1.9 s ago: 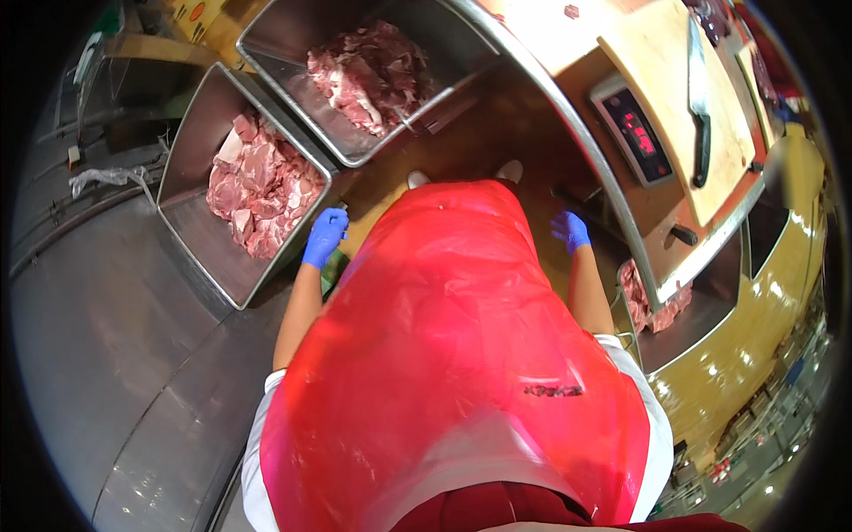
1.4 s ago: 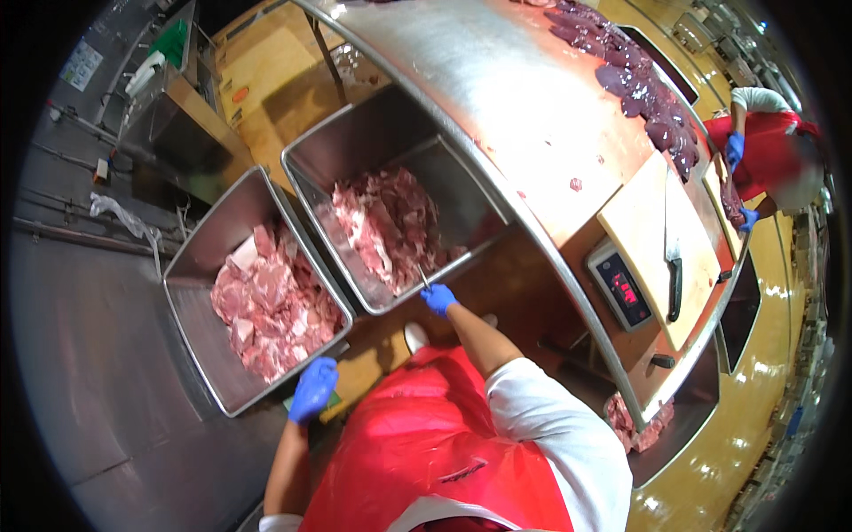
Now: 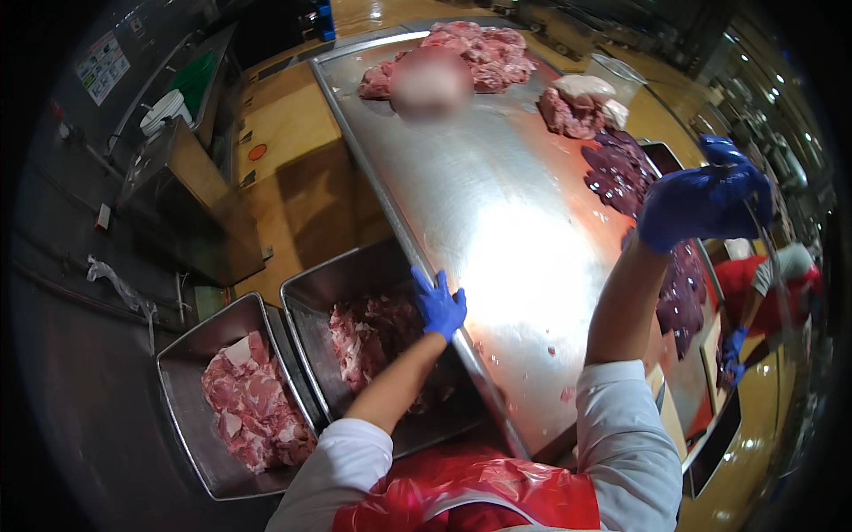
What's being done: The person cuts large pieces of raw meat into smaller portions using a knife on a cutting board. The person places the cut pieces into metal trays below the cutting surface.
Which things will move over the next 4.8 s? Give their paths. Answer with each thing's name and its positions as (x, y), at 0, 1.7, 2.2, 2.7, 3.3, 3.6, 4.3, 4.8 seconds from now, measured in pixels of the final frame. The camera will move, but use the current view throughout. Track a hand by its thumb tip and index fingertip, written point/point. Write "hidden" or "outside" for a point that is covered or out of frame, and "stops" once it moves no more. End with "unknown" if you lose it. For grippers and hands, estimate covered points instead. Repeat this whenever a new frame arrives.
long metal meat hook: (775, 273) (606, 245) (547, 188) (505, 155) (705, 284) hidden (579, 133) (570, 175)
round pork cut with pale skin: (430, 84) (521, 348) (534, 373) stops
large red pork cut: (495, 69) (495, 69) (495, 69) (494, 105) (506, 308) (522, 309) (506, 305) (506, 305)
pork cut with fat cap: (575, 106) (575, 106) (575, 106) (575, 106) (575, 106) (575, 106) (583, 115) (561, 138)
left hand: (460, 290)/(438, 270) (450, 246)/(438, 229) (443, 247)/(437, 233) (445, 251)/(434, 239) (611, 358)/(618, 344) (557, 255)/(551, 230) (448, 274)/(445, 261) (450, 277)/(447, 264)
right hand: (736, 174)/(731, 164) (590, 277)/(581, 279) (516, 119)/(520, 122) (493, 201)/(497, 206) (501, 424)/(507, 422) (742, 353)/(751, 344) (555, 176)/(557, 178) (555, 237)/(558, 241)

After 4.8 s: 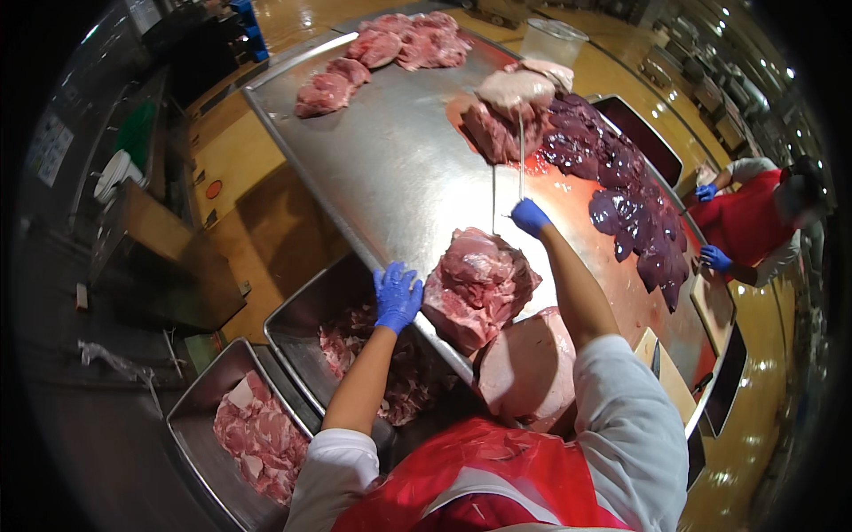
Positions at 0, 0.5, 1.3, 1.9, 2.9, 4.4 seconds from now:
long metal meat hook: (522, 153) (593, 266) (597, 329) (599, 175) (400, 150) (501, 122)
pork cut with fat cap: (507, 116) (531, 204) (591, 282) stops
long pink pork cut: (332, 88) (332, 88) (332, 88) (332, 88) (345, 123) (430, 245)
left hand: (422, 284)/(417, 272) (438, 366)/(440, 356) (598, 332)/(606, 328) (419, 246)/(404, 229) (401, 247)/(390, 230) (360, 413)/(356, 410)
right hand: (520, 218)/(524, 221) (590, 313)/(590, 314) (528, 392)/(540, 383) (564, 226)/(561, 221) (427, 192)/(430, 187) (496, 228)/(495, 221)

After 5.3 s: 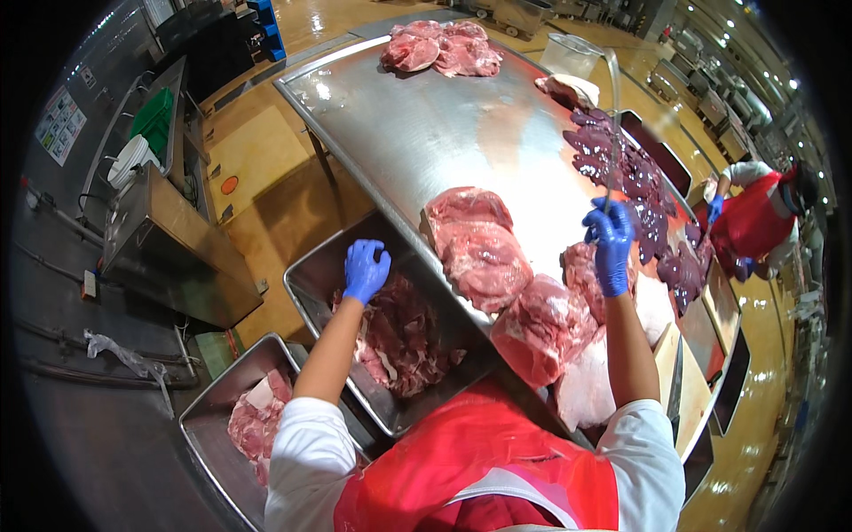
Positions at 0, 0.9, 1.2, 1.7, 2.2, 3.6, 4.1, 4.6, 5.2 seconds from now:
long metal meat hook: (616, 126) (429, 88) (459, 92) hidden hidden (732, 171) (568, 100) (576, 151) (663, 217)
large red pork cut: (410, 53) (402, 66) (411, 75) (494, 174) (598, 216) stops
large pink pork cut: (466, 57) (466, 57) (466, 57) (466, 57) (466, 57) (511, 202) (507, 208) (514, 217) (514, 217)
pork cut covered in white fat: (568, 90) (568, 90) (568, 90) (568, 90) (568, 90) (568, 90) (559, 91) (542, 109) (540, 163)
left hand: (385, 256)/(380, 249) (388, 196)/(377, 187) (391, 193)/(380, 182) (415, 174)/(405, 160) (386, 197)/(382, 185) (495, 213)/(487, 186) (525, 265)/(521, 249) (496, 262)/(497, 248) (392, 297)/(390, 282)
right hand: (599, 210)/(595, 202) (433, 119)/(438, 119) (487, 132)/(483, 132) (592, 233)/(593, 229) (547, 68)/(552, 64) (669, 174)/(669, 174) (556, 130)/(558, 135) (571, 198)/(571, 203) (624, 241)/(627, 241)

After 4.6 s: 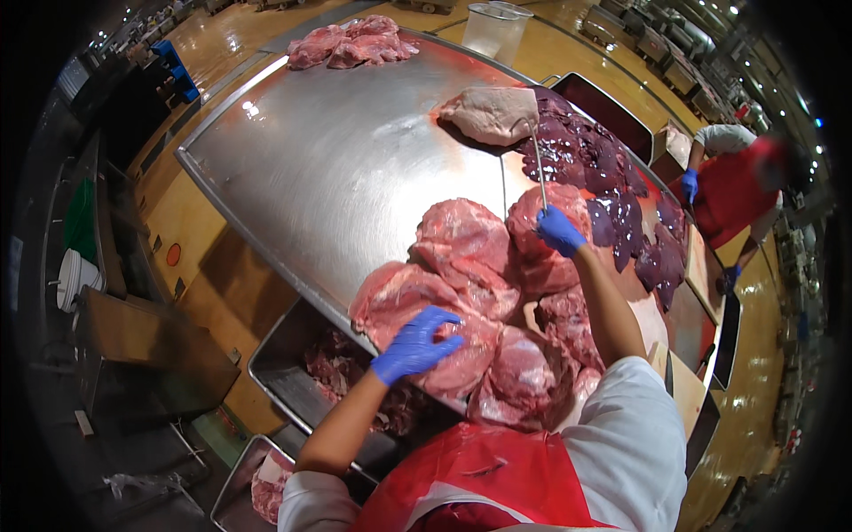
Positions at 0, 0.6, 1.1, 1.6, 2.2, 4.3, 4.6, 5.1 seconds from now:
long metal meat hook: (539, 162) (657, 263) (630, 75) (375, 65) (408, 100) (404, 420) (414, 391) (421, 406)
steel bin of meat trimmings: (339, 386) (339, 386) (339, 386) (339, 386) (339, 386) (371, 389) (384, 405) (376, 407)
pork cut covered in white fat: (490, 114) (509, 180) stops
pink pork chunk: (371, 51) (371, 51) (371, 51) (374, 44) (372, 93) (555, 316) stops
left hand: (458, 342)/(458, 321) (356, 403)/(350, 383) (315, 249)/(296, 238) (308, 250)/(294, 240) (308, 242)/(294, 232) (409, 476)/(403, 464) (405, 469)/(404, 462) (430, 482)/(425, 476)
right hand: (539, 221)/(539, 228) (609, 294)/(613, 293) (541, 97)/(547, 91) (387, 70)/(385, 73) (426, 130)/(430, 138) (451, 450)/(451, 444) (454, 414)/(454, 411) (465, 429)/(465, 426)

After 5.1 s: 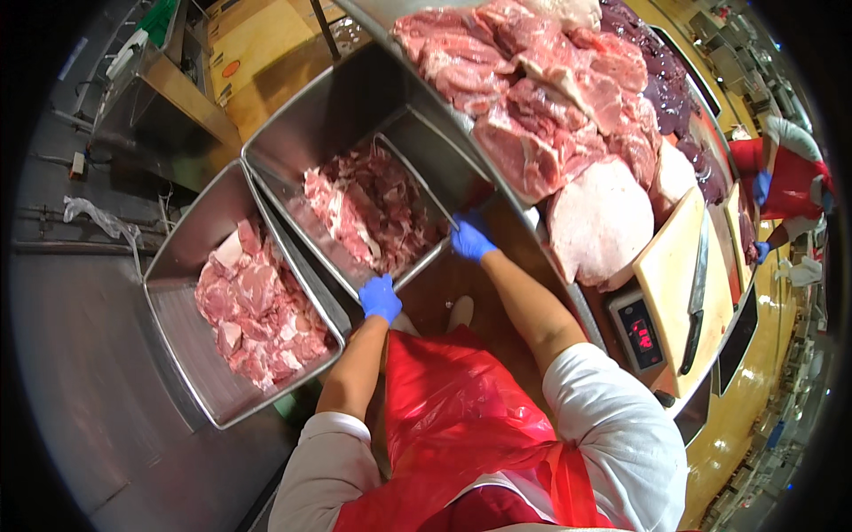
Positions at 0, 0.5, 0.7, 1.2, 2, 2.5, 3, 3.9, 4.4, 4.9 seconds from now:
long metal meat hook: (415, 176) (426, 182) (434, 176) (392, 104) outside outside outside (527, 42) outside outside
steel bin of meat trimmings: (366, 184) (357, 179) (369, 172) (387, 150) (379, 133) stops
floppy pink pork cut: outside outside outside outside outside outside outside (435, 23) (439, 16) (439, 16)
left hand: (389, 295)/(387, 284) (398, 300)/(399, 290) (411, 288)/(413, 280) (471, 236)/(468, 231) (318, 110)/(321, 109) outside outside (392, 12)/outside outside outside
right hand: (454, 226)/(455, 225) (456, 231)/(457, 228) (461, 222)/(462, 218) (435, 192)/(435, 192) (439, 23)/(440, 16) outside outside (448, 49)/(453, 42) outside outside

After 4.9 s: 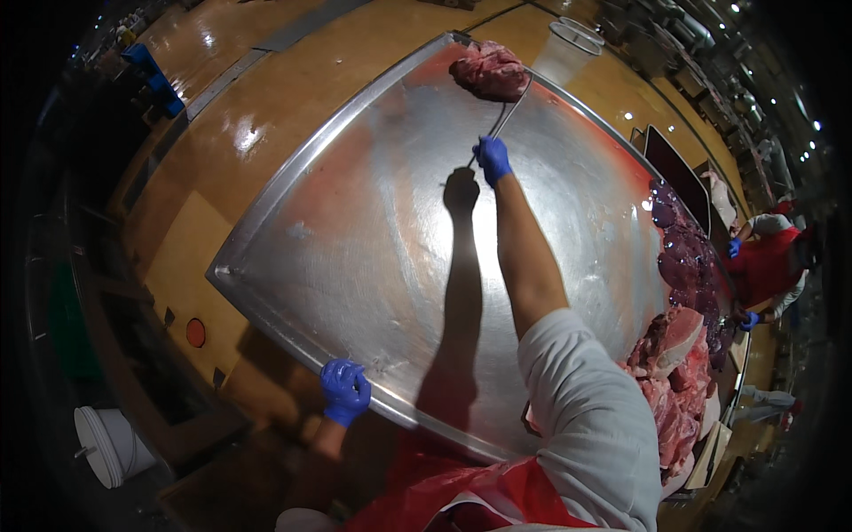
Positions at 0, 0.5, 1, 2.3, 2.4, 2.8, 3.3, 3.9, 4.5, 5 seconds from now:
long metal meat hook: (513, 106) (626, 284) (637, 390) (604, 474) (597, 484) (592, 486) (582, 463) (582, 477) (575, 492) (582, 485)
steel bin of meat trimmings: (516, 464) (516, 464) (516, 464) (516, 464) (520, 455) (537, 454) (561, 463) (544, 488) (549, 506) (544, 508)
round red pork chunk: (489, 70) (543, 229) (580, 313) (580, 447) (580, 447) hidden hidden hidden hidden hidden
left hand: (362, 372)/(363, 367) (434, 330)/(426, 284) (543, 341)/(555, 311) (540, 476)/(534, 477) (546, 476)/(536, 473) (554, 481)/(553, 478) (572, 481)/(569, 483) (586, 495)/(583, 496) outside (580, 530)/(573, 531)
right hand: (485, 136)/(481, 144) (631, 368)/(632, 368) (580, 453)/(578, 454) (618, 510)/(617, 509) (622, 510)/(620, 510) (608, 510)/(606, 509) (595, 480)/(597, 477) (605, 493)/(605, 492) (590, 508)/(591, 507) (591, 500)/(591, 496)

